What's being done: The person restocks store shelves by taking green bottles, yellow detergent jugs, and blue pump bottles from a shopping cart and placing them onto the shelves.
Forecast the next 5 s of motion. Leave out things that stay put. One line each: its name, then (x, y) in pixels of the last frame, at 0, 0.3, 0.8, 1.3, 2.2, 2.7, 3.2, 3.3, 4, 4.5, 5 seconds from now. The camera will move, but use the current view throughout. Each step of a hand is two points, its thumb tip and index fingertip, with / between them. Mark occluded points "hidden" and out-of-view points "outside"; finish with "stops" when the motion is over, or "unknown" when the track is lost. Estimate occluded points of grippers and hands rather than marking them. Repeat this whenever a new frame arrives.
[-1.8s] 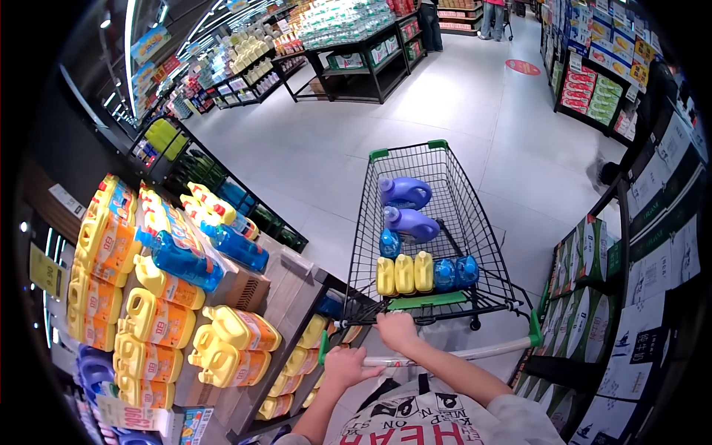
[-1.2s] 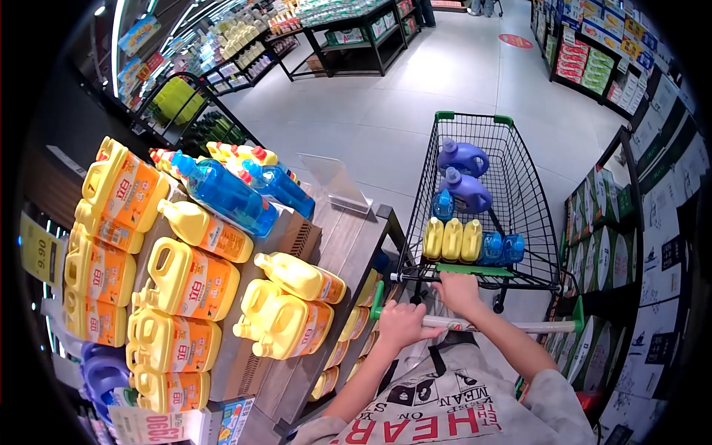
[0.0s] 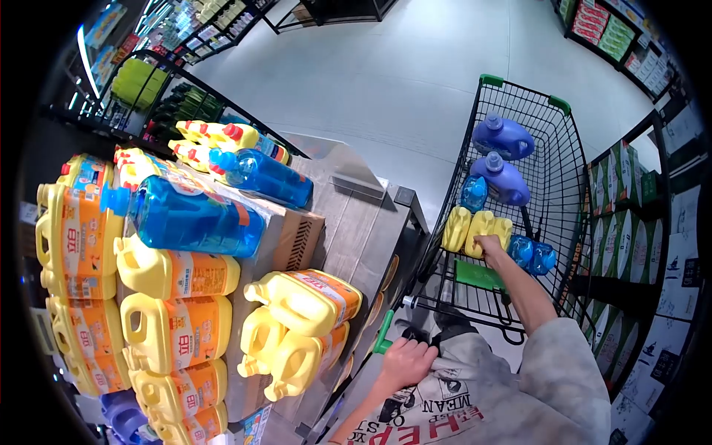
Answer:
black shopping cart with green trim: (506, 211) (504, 233) (500, 258) (500, 249) (491, 246) (494, 294) (428, 344) (433, 344) (406, 408) (406, 412) (424, 397)
yellow detergent jug: (479, 233) (487, 235) (487, 224) (348, 225) (321, 252) (366, 291) outside outside (256, 412) (262, 396) (260, 387)
left hand: (427, 357)/(425, 358) (429, 359)/(424, 357) (444, 373)/(422, 356) (446, 374)/(423, 358) (445, 374)/(424, 354) (448, 368)/(427, 346) (438, 414)/(436, 385) (446, 412)/(439, 386) outside/(391, 433) outside/(383, 440) outside/(380, 442)
right hand: (473, 239)/(473, 242) (492, 232)/(492, 231) (498, 238)/(495, 209) (330, 220)/(335, 199) (304, 261)/(313, 242) (322, 335)/(338, 306) outside outside (247, 427)/(239, 410) (249, 405)/(238, 387) (229, 436)/(216, 433)

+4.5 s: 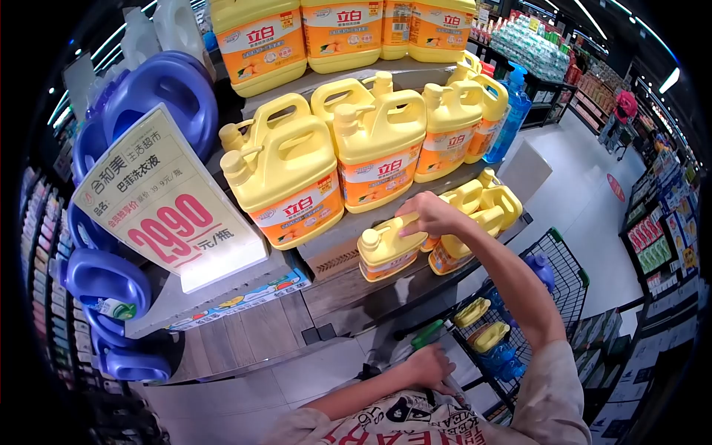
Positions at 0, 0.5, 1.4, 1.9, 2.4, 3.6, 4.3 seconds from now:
black shopping cart with green trim: (515, 317) (525, 313) (527, 311) (519, 325) (515, 335) (522, 318) (526, 311)
yellow detergent jug: (390, 247) (399, 236) stops
yellow detergent jug: (489, 336) (489, 336) (491, 334) (519, 330) (450, 304) (420, 274) (426, 265)
left hand: (451, 393)/(441, 370) (449, 394)/(437, 372) (441, 393)/(432, 375) (444, 396)/(432, 374) (443, 396)/(432, 374) (438, 392)/(431, 371) (427, 379)/(433, 371)
right hand: (399, 236)/(396, 216) (471, 210)/(473, 194) (501, 330)/(497, 334) (534, 336)/(538, 324) (488, 302)/(485, 283) (437, 260)/(427, 246) (472, 313)/(473, 316)

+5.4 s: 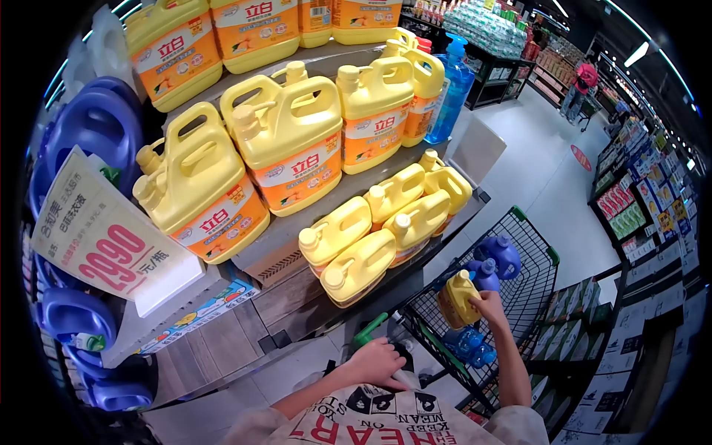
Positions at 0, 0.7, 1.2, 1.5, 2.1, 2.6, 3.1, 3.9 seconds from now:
black shopping cart with green trim: (484, 306) (490, 313) (471, 318) (474, 315) (472, 308) (492, 297) (529, 284) (551, 252)
yellow detergent jug: (461, 299) (324, 355) (279, 295) (287, 280) (284, 271) (299, 282) stops
left hand: (404, 386)/(390, 366) (407, 389)/(409, 359) (394, 373)/(395, 360) (392, 362)/(388, 359) (390, 366)/(388, 363) (404, 385)/(392, 362) (445, 362)/(429, 343) (498, 315)/(484, 297)
right hand: (470, 300)/(471, 303) (345, 358)/(370, 337) (276, 304)/(291, 295) (283, 290)/(298, 283) (285, 286)/(299, 272) (436, 331)/(439, 326) (454, 314)/(457, 312) (494, 277)/(496, 272)

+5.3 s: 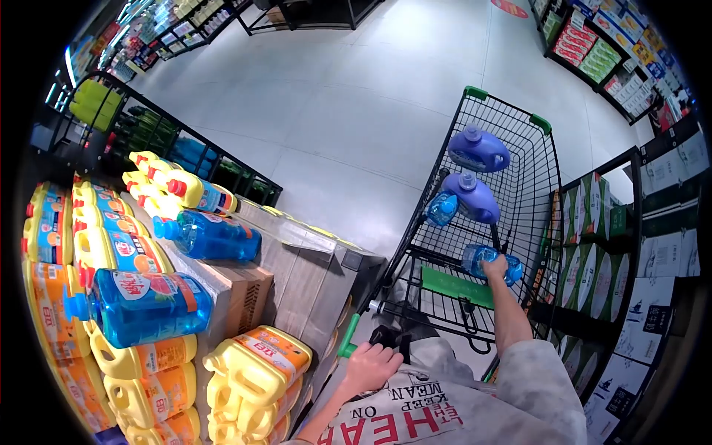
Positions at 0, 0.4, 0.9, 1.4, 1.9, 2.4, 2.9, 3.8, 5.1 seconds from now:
black shopping cart with green trim: (484, 222) (474, 221) (485, 253) (485, 252) (465, 259) (461, 254) (464, 246) (465, 238) (459, 193)
blue pump bottle: (479, 261) (485, 246) (473, 254) (318, 300) (274, 282) (268, 272) (255, 267) (244, 264) (238, 260)
left hand: (394, 361)/(393, 361) (401, 344)/(398, 342) (422, 352)/(397, 334) (418, 356)/(397, 334) (419, 362)/(397, 337) (417, 360)/(397, 336) (416, 358)/(396, 336) (416, 356)/(403, 327) (396, 340)/(394, 339)
right hand: (480, 263)/(497, 258) (488, 248)/(499, 232) (498, 309)/(533, 271) (257, 389)/(257, 359) (229, 320)/(229, 288) (225, 294)/(226, 266) (216, 282)/(213, 255) (207, 274)/(205, 247) (439, 193)/(452, 187)

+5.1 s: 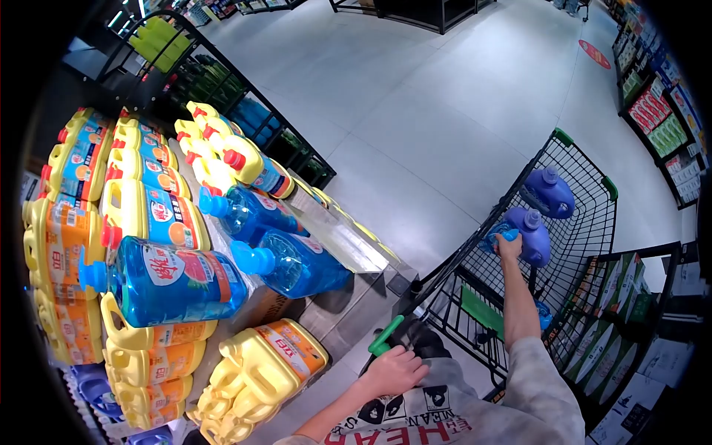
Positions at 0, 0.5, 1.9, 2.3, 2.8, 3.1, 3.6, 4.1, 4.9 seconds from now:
black shopping cart with green trim: (523, 254) (520, 271) (533, 307) (524, 307) (523, 299) (523, 295) (522, 299) (527, 293) (537, 283)
blue pump bottle: (500, 237) (502, 263) (346, 326) (339, 309) (334, 306) (325, 304) (320, 304) (320, 302) (331, 299)
left hand: (416, 374)/(415, 373) (422, 370)/(418, 369) (433, 393)/(430, 373) (429, 381)/(429, 374) (429, 380)/(429, 371) (428, 375)/(430, 367) (429, 375)/(429, 370) (424, 373)/(433, 363) (425, 376)/(424, 376)
right hand: (496, 234)/(509, 232) (504, 257)/(515, 250) (305, 360)/(316, 346) (299, 337)/(310, 319) (300, 328)/(303, 311) (290, 324)/(293, 308) (291, 325)/(296, 308) (291, 326)/(299, 301) (553, 285)/(560, 280)

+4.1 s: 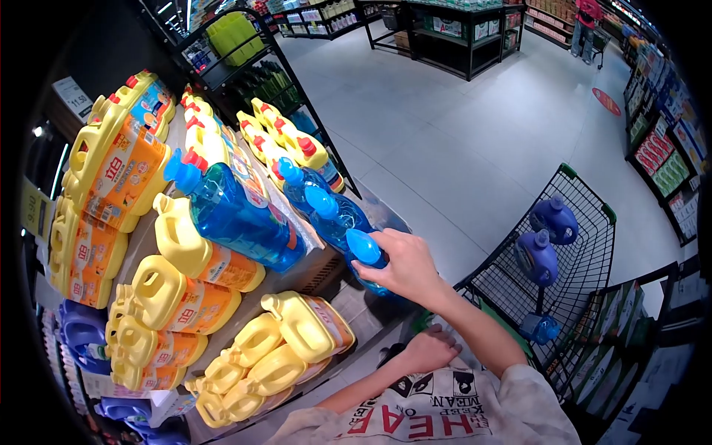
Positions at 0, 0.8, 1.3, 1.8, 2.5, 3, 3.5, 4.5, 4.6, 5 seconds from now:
black shopping cart with green trim: (536, 280) (544, 272) (547, 271) (542, 266) (534, 282) (533, 311) (541, 296) (527, 298) (528, 298) (527, 305)
blue pump bottle: (540, 328) (540, 328) (538, 327) (537, 327) (554, 296) (526, 312) (368, 342) (345, 298) (345, 296) (351, 297)
left hand: (446, 356)/(454, 348) (449, 353)/(448, 352) (449, 351)/(447, 351) (447, 348)/(445, 350) (452, 356)/(450, 348) (457, 379)/(446, 353) (459, 381)/(453, 358) (451, 386)/(459, 351) (454, 384)/(445, 359) (452, 388)/(442, 361)
right hand: (357, 264)/(367, 245) (557, 286)/(563, 283) (553, 324)/(571, 328) (543, 327)/(556, 325) (566, 292)/(573, 286) (580, 301)/(602, 263) (324, 377)/(339, 357) (317, 313)/(329, 295) (321, 315)/(329, 291) (459, 346)/(464, 336)

